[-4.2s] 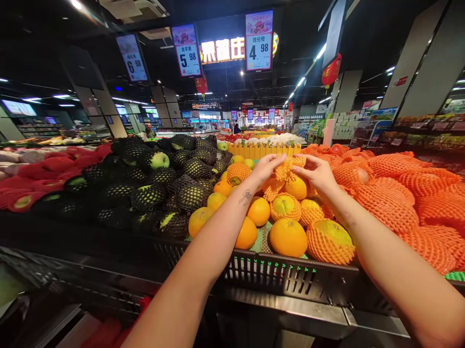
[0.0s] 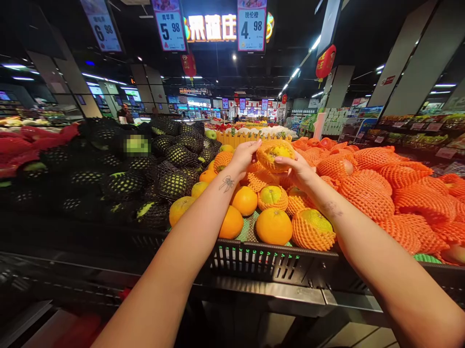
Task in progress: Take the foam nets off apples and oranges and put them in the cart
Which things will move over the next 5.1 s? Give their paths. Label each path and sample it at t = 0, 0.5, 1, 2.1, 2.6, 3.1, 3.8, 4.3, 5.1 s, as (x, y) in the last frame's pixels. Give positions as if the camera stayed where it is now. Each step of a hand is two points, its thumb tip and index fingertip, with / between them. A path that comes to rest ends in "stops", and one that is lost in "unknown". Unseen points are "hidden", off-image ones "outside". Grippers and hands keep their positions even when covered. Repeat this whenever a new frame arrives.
orange foam net: (275, 158) (290, 145) (289, 143) (297, 145) (299, 144) (275, 150) (242, 199) (242, 199) (245, 203)
orange: (276, 155) (294, 142) (292, 141) (305, 142) (308, 142) (282, 146) (243, 193) (241, 195) (244, 199)
orange: (244, 201) (244, 201) (244, 201) (244, 201) (244, 206) (240, 173) (235, 158) (231, 147) (237, 137)
left hand: (265, 139)/(261, 149) (276, 145)/(273, 139) (281, 157)/(274, 149) (244, 148)/(240, 140) (257, 212)/(256, 199) (252, 183)/(260, 155) (248, 166)/(239, 144) (249, 153)/(234, 136) (230, 129)/(231, 130)
right hand: (273, 158)/(275, 148) (304, 130)/(291, 134) (308, 126)/(286, 135) (296, 137)/(295, 139) (304, 135)/(298, 137) (279, 155)/(286, 134) (245, 210)/(243, 180) (247, 215)/(239, 187) (263, 167)/(270, 171)

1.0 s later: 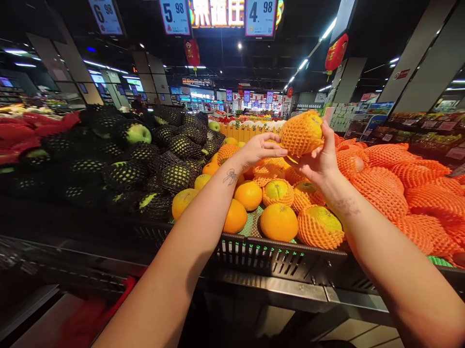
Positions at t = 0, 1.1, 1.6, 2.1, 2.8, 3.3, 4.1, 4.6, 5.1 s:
orange foam net: (299, 135) (307, 138) (309, 138) (285, 142) (247, 194) (246, 194) (249, 198) stops
orange: (303, 133) (315, 136) (319, 136) (293, 138) (248, 187) (246, 190) (249, 193) stops
orange: (248, 195) (248, 195) (248, 200) (246, 166) (241, 150) (237, 139) (244, 128) (273, 168) (276, 166)
orange foam net: hidden hidden hidden hidden hidden hidden hidden (301, 150) (309, 135)
left hand: (290, 151)/(282, 142) (250, 140)/(246, 132) (262, 207)/(260, 194) (257, 177)/(266, 148) (253, 159)/(244, 136) (256, 145)/(240, 127) (236, 119)/(237, 121) (289, 151)/(282, 154) (283, 176)/(281, 157)
right hand: (321, 118)/(295, 128) (307, 130)/(305, 133) (315, 128)/(308, 131) (289, 147)/(296, 126) (250, 204)/(248, 173) (251, 210)/(243, 181) (269, 161)/(276, 166) (290, 151)/(298, 140) (309, 131)/(316, 127)

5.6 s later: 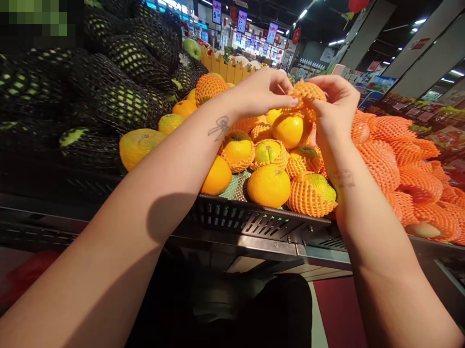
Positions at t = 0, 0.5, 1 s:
orange foam net: (306, 99) (308, 89) (316, 100)
left hand: (298, 105)/(299, 99) (291, 79)/(300, 84) (298, 97)/(302, 96)
right hand: (303, 99)/(308, 86) (325, 79)/(326, 79) (334, 71)/(327, 77)

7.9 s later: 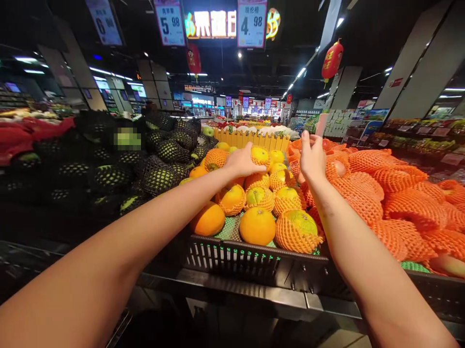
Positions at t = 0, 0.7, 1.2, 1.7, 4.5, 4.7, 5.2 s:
orange: hidden hidden hidden hidden (323, 138) (322, 138) (285, 153)
left hand: (266, 169)/(253, 150) (271, 168)/(257, 156) (289, 168)/(281, 159) (288, 165)/(276, 160) (284, 153)/(275, 153) (261, 148)/(254, 147) (241, 165)/(243, 161)
right hand: (304, 130)/(305, 136) (294, 133)/(295, 139) (325, 126)/(350, 113) (309, 139)/(295, 146) (305, 140)/(327, 129) (305, 140)/(327, 130) (273, 150)/(285, 144)

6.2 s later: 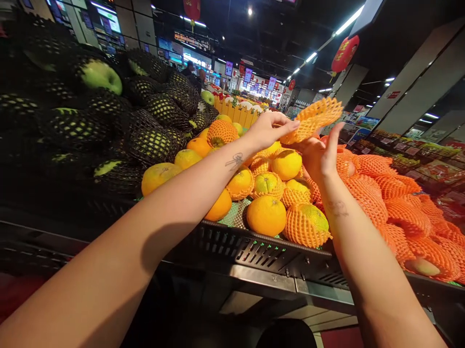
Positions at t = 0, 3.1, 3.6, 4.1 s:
orange: (287, 164) (284, 150) (294, 143) (289, 127)
orange foam net: (312, 120) (283, 154) (293, 145) (287, 131)
left hand: (298, 123)/(290, 129) (285, 136)/(275, 146) unknown
right hand: (301, 128)/(285, 139) (292, 147)/(299, 152) (298, 140)/(304, 140) (293, 137)/(296, 139)

